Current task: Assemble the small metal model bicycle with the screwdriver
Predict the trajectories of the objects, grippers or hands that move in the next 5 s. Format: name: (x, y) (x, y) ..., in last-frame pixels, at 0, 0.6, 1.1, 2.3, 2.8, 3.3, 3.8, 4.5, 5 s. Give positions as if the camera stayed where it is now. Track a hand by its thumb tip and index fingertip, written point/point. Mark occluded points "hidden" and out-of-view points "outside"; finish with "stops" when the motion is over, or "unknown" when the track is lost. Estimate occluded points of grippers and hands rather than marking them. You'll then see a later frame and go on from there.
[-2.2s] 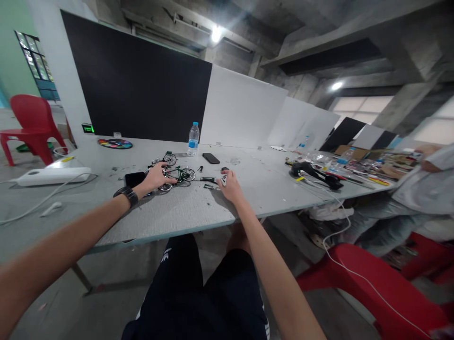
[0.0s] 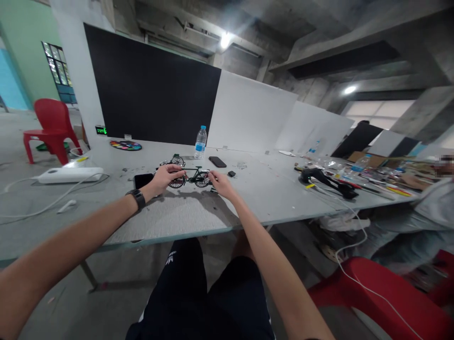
left hand: (187, 171)/(184, 171) (186, 169)/(179, 167) (187, 171)/(187, 164) (192, 175)/(190, 173) (192, 176)/(190, 174) (194, 177)/(192, 174) (195, 177)/(193, 174) (188, 170)/(187, 161) (186, 169)/(186, 159)
right hand: (208, 172)/(208, 178) (204, 172)/(205, 181) (209, 172)/(209, 179) (210, 169)/(211, 176) (211, 170)/(210, 166) (205, 173)/(201, 175) (206, 174)/(203, 175) (205, 168)/(206, 165) (198, 182)/(200, 174)

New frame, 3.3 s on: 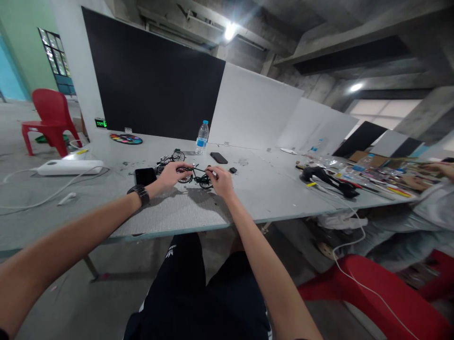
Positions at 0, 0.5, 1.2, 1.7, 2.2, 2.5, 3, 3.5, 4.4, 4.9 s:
green metal model bicycle: (195, 177) (196, 177) (191, 168) (190, 168) (190, 168) (189, 168) (187, 171) (190, 175) stops
small black screwdriver: hidden hidden hidden (229, 187) (226, 181) (225, 178) (205, 166) (203, 169) stops
left hand: (196, 172)/(194, 170) (197, 173)/(195, 169) (190, 165)/(189, 156) (188, 164)/(187, 154) (189, 164)/(188, 155) (188, 166)/(186, 157) (188, 167)/(185, 162) (191, 170)/(187, 166) stops
right hand: (207, 169)/(203, 171) (208, 169)/(205, 171) (207, 163)/(208, 161) (199, 178)/(202, 170) (222, 180)/(222, 176) (225, 179)/(223, 176) (200, 164)/(199, 165) (199, 172)/(195, 172) stops

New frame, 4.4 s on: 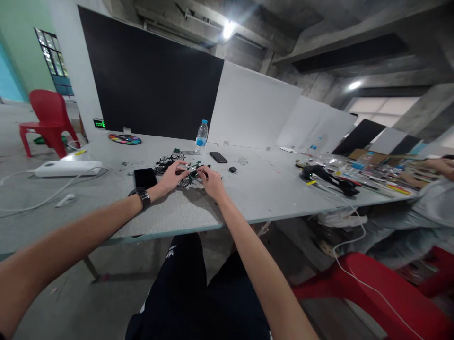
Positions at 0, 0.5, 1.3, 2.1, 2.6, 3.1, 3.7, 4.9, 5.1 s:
right hand: (199, 171)/(195, 172) (199, 170)/(195, 171) (198, 171)/(197, 175) (196, 173)/(196, 174) (196, 173)/(196, 176) (195, 172)/(199, 175) (194, 170)/(200, 175) (206, 157)/(207, 160) (207, 161)/(207, 169)

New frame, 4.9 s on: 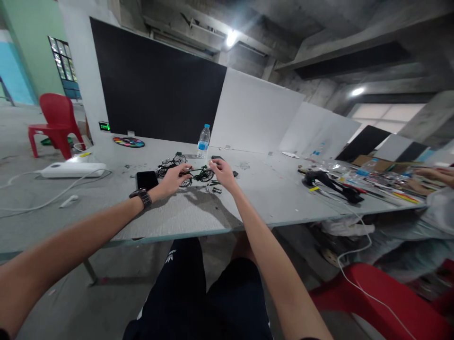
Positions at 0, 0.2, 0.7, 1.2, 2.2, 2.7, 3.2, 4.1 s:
green metal model bicycle: (196, 176) (194, 176) (193, 177) (189, 172) (188, 175) stops
small black screwdriver: hidden hidden (219, 175) (231, 184) stops
miniature metal handlebar: (209, 189) (209, 189) (209, 189) (209, 189) (208, 182) (188, 161) (186, 165) (186, 166)
left hand: (191, 174)/(192, 170) (190, 173)/(190, 168) (188, 171)/(186, 167) (186, 169)/(183, 166) (186, 171)/(183, 168) (188, 174)/(184, 170) (188, 174)/(186, 170) (187, 174)/(186, 173)
right hand: (208, 162)/(208, 165) (208, 165)/(208, 173) (209, 171)/(209, 173) (232, 184)/(230, 185) (207, 180)/(207, 182) (188, 158)/(188, 158) (187, 163)/(186, 164) (188, 166)/(185, 163)

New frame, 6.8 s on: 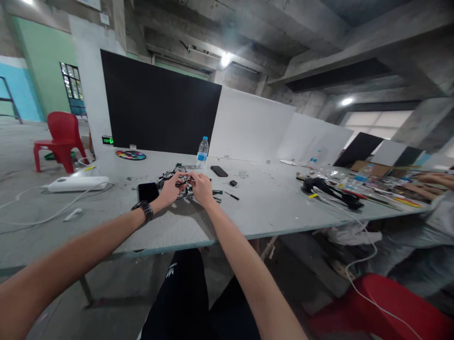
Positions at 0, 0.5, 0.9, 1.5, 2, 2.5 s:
green metal model bicycle: (186, 187) (186, 186) (188, 186) (185, 180) (186, 176) (186, 175)
miniature metal handlebar: (185, 178) (185, 178) (181, 175) (175, 172) (174, 169) (174, 168)
left hand: (187, 184)/(187, 176) (187, 184)/(187, 177) (186, 185)/(186, 173) (180, 177)/(177, 169) (176, 174)/(173, 166) (177, 173)/(174, 165)
right hand: (193, 180)/(187, 176) (193, 181)/(186, 177) (199, 181)/(197, 168) (203, 171)/(199, 171) (203, 171)/(200, 167) (203, 170)/(201, 166)

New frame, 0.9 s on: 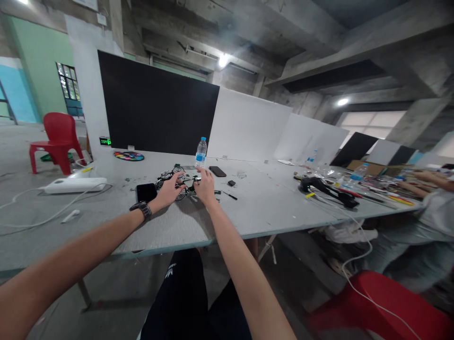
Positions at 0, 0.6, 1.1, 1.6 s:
green metal model bicycle: (187, 186) (184, 180) (184, 176) (184, 175)
miniature metal handlebar: (180, 176) (174, 172) (172, 169) (172, 169)
left hand: (185, 185)/(185, 174) (178, 177)/(175, 170) (174, 175)/(171, 167) (175, 174)/(172, 166)
right hand: (197, 181)/(195, 168) (201, 172)/(197, 171) stops

